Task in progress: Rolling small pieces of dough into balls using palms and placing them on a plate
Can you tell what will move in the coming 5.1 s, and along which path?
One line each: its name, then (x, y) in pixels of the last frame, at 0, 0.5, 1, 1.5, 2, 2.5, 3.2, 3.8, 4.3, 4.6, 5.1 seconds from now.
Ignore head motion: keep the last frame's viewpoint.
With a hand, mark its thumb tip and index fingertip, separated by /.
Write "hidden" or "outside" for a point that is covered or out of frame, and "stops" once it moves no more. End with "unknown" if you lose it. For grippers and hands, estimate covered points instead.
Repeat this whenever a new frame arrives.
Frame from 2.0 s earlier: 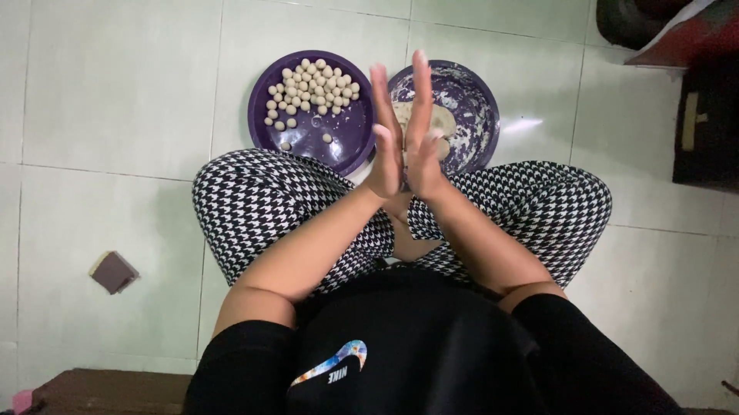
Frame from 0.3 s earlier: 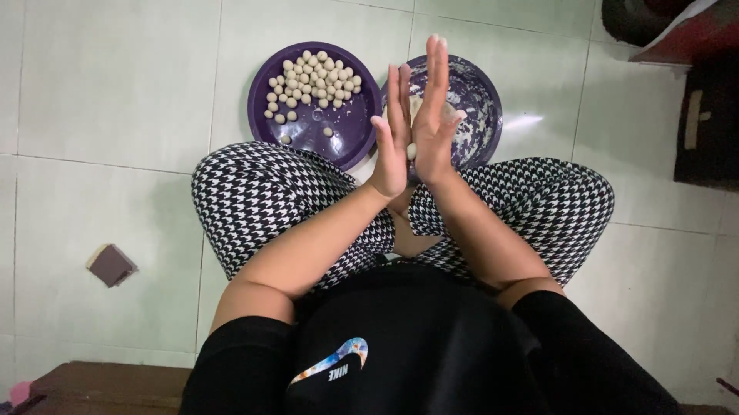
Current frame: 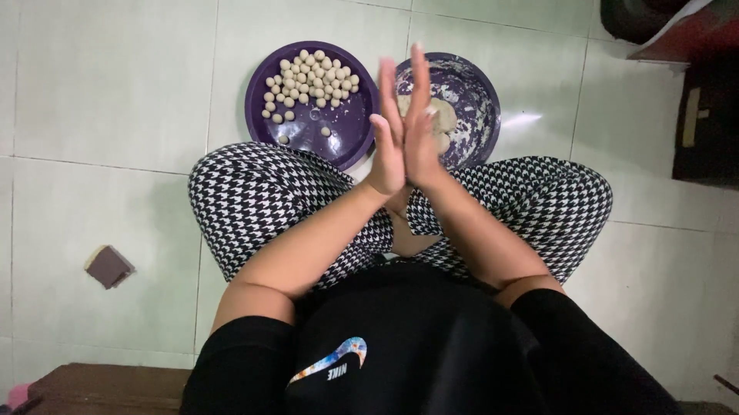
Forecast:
left hand: (372, 118)/(383, 64) (398, 129)/(401, 72) (358, 102)/(360, 59) (395, 143)/(412, 83) (352, 113)/(367, 58) (380, 125)/(389, 69) unknown
right hand: (443, 117)/(433, 50) (436, 119)/(425, 50) (408, 141)/(405, 78) (455, 103)/(458, 45) (438, 139)/(446, 51) (435, 137)/(440, 50) (449, 96)/(452, 34) (415, 101)/(422, 57) (464, 93)/(464, 18) (432, 118)/(441, 47) (427, 107)/(433, 50)

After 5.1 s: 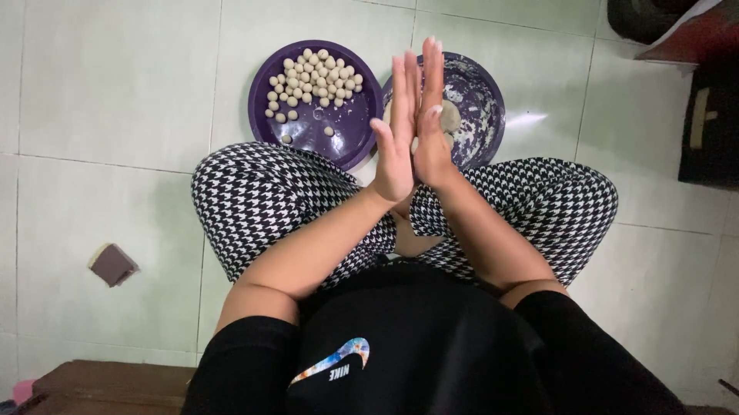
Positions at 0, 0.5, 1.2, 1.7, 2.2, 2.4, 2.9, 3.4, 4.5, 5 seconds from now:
small dough ball: (415, 145) (412, 143) (416, 146) (419, 148) (405, 150) (407, 150) (411, 150) (429, 151) hidden hidden
right hand: (435, 108)/(442, 50) (450, 114)/(450, 36) (455, 115)/(449, 39) (462, 104)/(452, 31) (445, 118)/(429, 46) (451, 111)/(435, 40) (453, 110)/(437, 34) (477, 78)/(466, 25) (477, 98)/(466, 20) (456, 118)/(443, 41)

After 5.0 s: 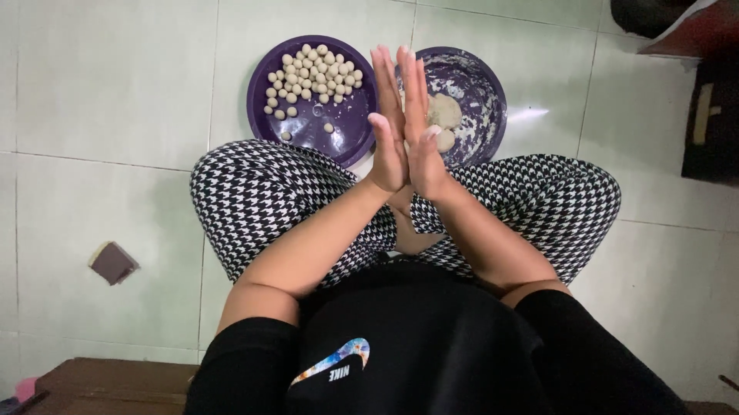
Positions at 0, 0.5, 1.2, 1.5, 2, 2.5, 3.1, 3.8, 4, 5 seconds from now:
small dough ball: hidden hidden (432, 150) (400, 147) (407, 149) (408, 151) (415, 142) (361, 118) (359, 103) (366, 115)
left hand: (372, 118)/(380, 53) (392, 148)/(410, 66) (414, 163)/(412, 96) (359, 126)/(367, 54) (371, 123)/(384, 57) (374, 127)/(387, 57) (384, 132)/(397, 66) (321, 113)/(339, 105) (314, 104)/(336, 99) (411, 114)/(423, 90)
right hand: (451, 115)/(438, 37) (464, 100)/(449, 27) (487, 99)/(483, 18) (445, 110)/(435, 38) (447, 109)/(438, 58) (443, 111)/(435, 76) (442, 104)/(433, 84) (381, 86)/(377, 78) (374, 80)/(371, 75) (431, 112)/(430, 107)

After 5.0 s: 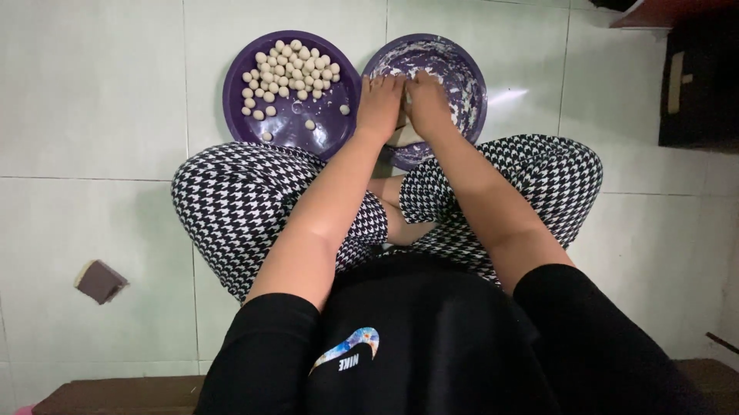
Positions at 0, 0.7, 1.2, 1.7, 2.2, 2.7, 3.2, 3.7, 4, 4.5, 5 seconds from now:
small piece of dough: hidden hidden hidden (405, 103) (407, 101) (411, 92) (414, 92) (404, 112) (411, 119) (409, 109) hidden
left hand: (391, 103)/(401, 78) (394, 96)/(396, 104) (394, 100)/(395, 109) (394, 104)/(397, 107) (401, 110)/(404, 103) (413, 99)/(404, 87) (406, 99)/(408, 86) (405, 113)/(401, 106) (398, 117)/(402, 114) (389, 114)/(391, 106) (369, 63)/(412, 52)
right hand: (411, 99)/(410, 94) (412, 110)/(410, 102) (415, 112)/(414, 103) (406, 109)/(407, 101) (408, 105)/(406, 100) (410, 101)/(414, 90) (411, 106)/(424, 100) (409, 120)/(403, 106) (409, 123)/(405, 117) (410, 119)/(411, 102) (387, 124)/(388, 116)

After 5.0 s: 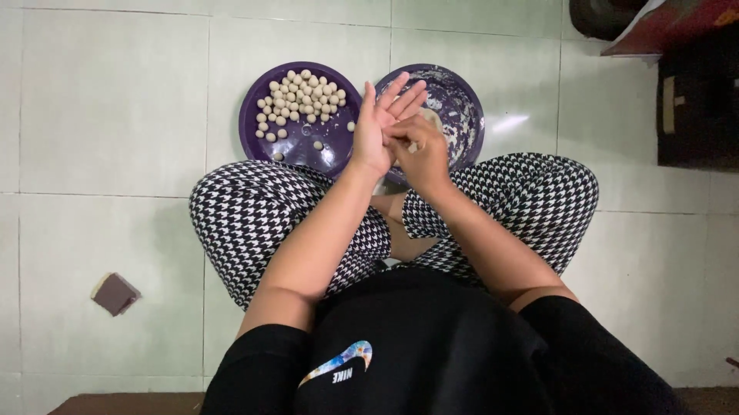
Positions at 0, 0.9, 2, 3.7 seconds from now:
left hand: (367, 84)/(407, 74) (341, 106)/(373, 73) (402, 106)/(380, 66) (369, 125)/(370, 67)
right hand: (384, 139)/(385, 132) (417, 111)/(408, 48) (436, 96)/(426, 38) (424, 118)/(423, 49)

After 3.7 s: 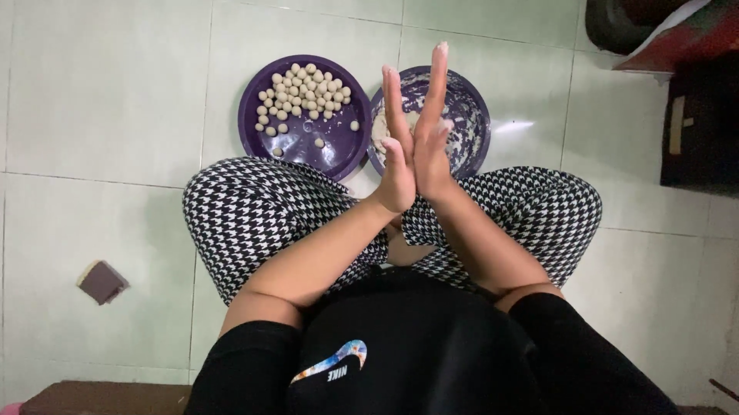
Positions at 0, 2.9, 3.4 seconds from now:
left hand: (382, 141)/(387, 78) (378, 130)/(391, 83) (377, 120)/(391, 71)
right hand: (443, 140)/(445, 66) (447, 121)/(447, 50) (433, 137)/(428, 64)

